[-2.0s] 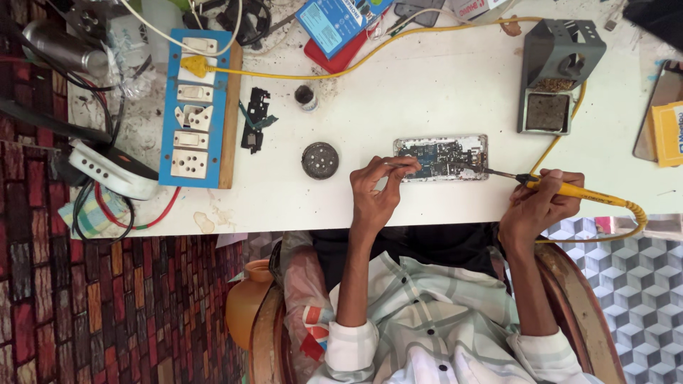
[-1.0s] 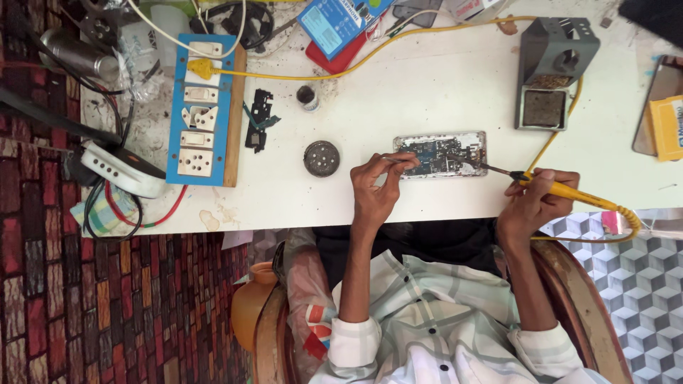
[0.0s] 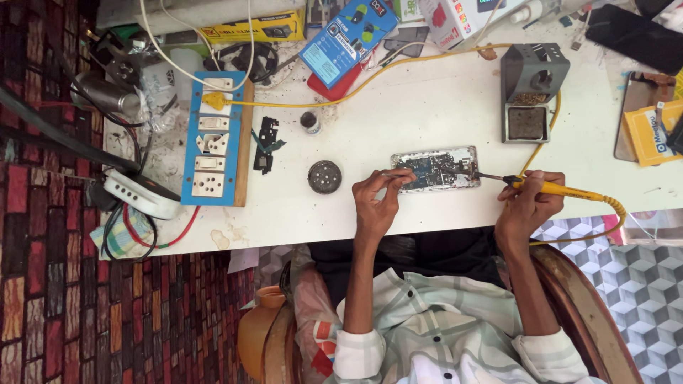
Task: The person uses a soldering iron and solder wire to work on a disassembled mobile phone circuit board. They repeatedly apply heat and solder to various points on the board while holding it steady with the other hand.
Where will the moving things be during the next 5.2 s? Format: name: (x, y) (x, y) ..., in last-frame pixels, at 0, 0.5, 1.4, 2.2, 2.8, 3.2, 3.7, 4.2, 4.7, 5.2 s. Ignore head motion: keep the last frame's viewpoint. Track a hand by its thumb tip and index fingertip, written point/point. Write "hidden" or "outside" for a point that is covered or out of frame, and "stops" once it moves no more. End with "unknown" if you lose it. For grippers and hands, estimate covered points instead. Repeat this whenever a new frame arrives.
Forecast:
yellow soldering iron: (546, 188) (547, 189) (555, 177) (550, 182) stops

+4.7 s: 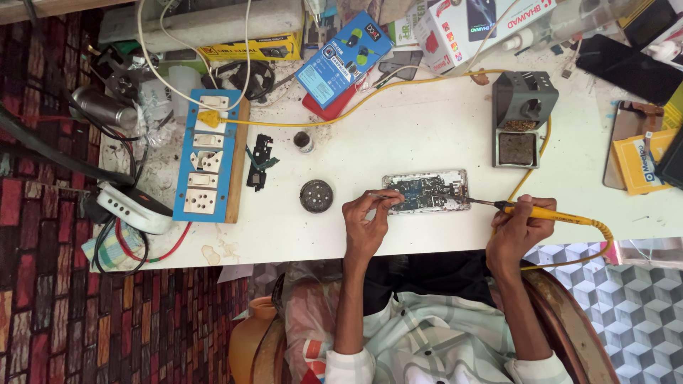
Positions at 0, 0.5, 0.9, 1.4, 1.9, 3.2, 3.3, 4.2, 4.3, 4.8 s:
yellow soldering iron: (537, 211) (536, 211) (538, 218) (528, 230) (531, 234) (537, 217) (537, 216) (530, 219) stops
right hand: (527, 196)/(524, 206) (525, 195)/(523, 205) (528, 201)/(526, 212) (516, 213)/(518, 218) (522, 215)/(523, 224) (528, 200)/(525, 209) (528, 199)/(525, 208) (520, 201)/(518, 210) stops

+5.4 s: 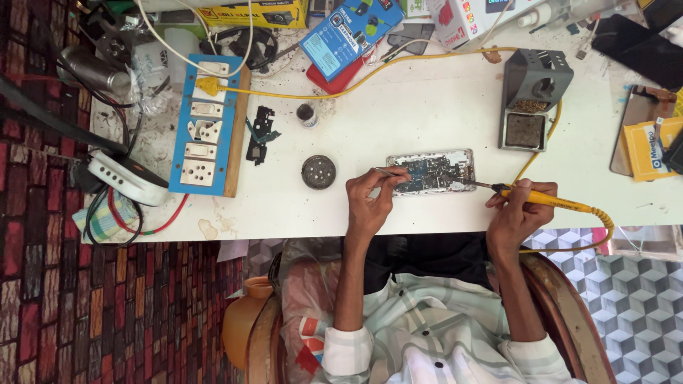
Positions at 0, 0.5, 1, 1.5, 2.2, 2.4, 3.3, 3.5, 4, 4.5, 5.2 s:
yellow soldering iron: (536, 196) (535, 198) (535, 201) (536, 204) (534, 202) (534, 203) (536, 204) (536, 203) (537, 205) (551, 206) (558, 207)
metal tweezers: (387, 173) (388, 173) (387, 172) (384, 172) (381, 167) (382, 168) (381, 165) (383, 164) (382, 164) (378, 144) (404, 150)
left hand: (396, 175)/(403, 171) (397, 176)/(402, 174) (397, 175)/(402, 173) (395, 174)/(401, 172) (396, 171)/(399, 167) (394, 171)/(400, 167) (393, 169)/(399, 164) (394, 170)/(399, 165) (394, 168)/(399, 165) (392, 150)/(398, 146) (410, 166)/(390, 162)
right hand: (525, 179)/(521, 190) (526, 180)/(521, 191) (526, 183)/(524, 193) (529, 184)/(525, 196) (526, 184)/(524, 196) (526, 184)/(525, 197) (528, 183)/(524, 198) (530, 185)/(527, 199) (531, 185)/(528, 198) (553, 188)/(541, 199) (561, 187)/(548, 201)

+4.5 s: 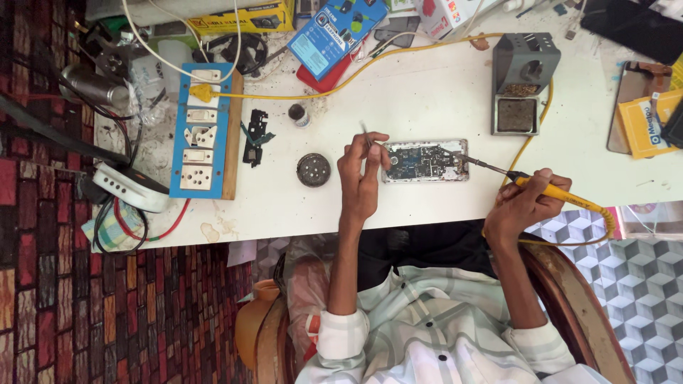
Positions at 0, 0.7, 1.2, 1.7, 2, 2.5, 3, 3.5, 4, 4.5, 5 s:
yellow soldering iron: (547, 189) (555, 189) (553, 189) (551, 186) (549, 185) (550, 188) (548, 187) (544, 188) (535, 184) stops
opened phone with circuit board: (425, 161) (421, 164) (421, 175) (404, 155) stops
metal tweezers: (366, 137) (396, 142) (393, 175) (398, 167) (379, 165) (367, 164) (360, 143) (378, 151) (371, 150) stops
left hand: (379, 142)/(387, 137) (402, 158)/(383, 155) (405, 189)/(385, 205) (397, 181)/(388, 187) (391, 162)/(389, 167) (365, 150)/(380, 144) (375, 148)/(388, 146) (385, 150)/(400, 148) (381, 150)/(396, 146) (383, 151)/(394, 151) (383, 149)/(395, 151)
right hand: (548, 171)/(537, 183) (557, 170)/(544, 184) (555, 171)/(542, 183) (553, 168)/(540, 184) (549, 167)/(538, 182) (548, 168)/(538, 182) (546, 168)/(535, 182) (538, 168)/(532, 187) (522, 167)/(522, 182) stops

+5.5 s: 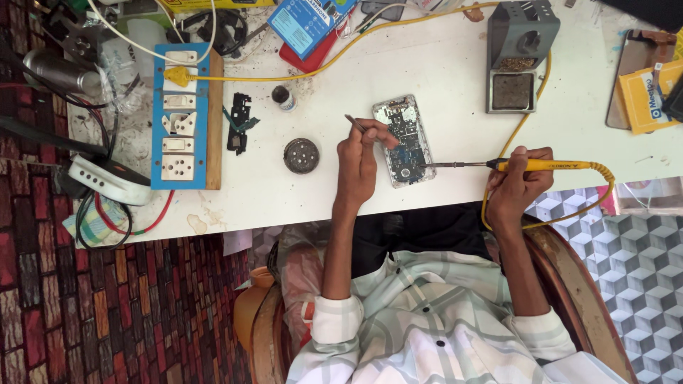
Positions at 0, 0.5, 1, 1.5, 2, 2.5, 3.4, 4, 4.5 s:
metal tweezers: (359, 126) (356, 128) (359, 131) (363, 136) (369, 142) stops
left hand: (372, 128)/(385, 131) (371, 129)/(384, 133) (374, 131)/(384, 135) (378, 135)/(388, 140) (377, 139)/(387, 147) stops

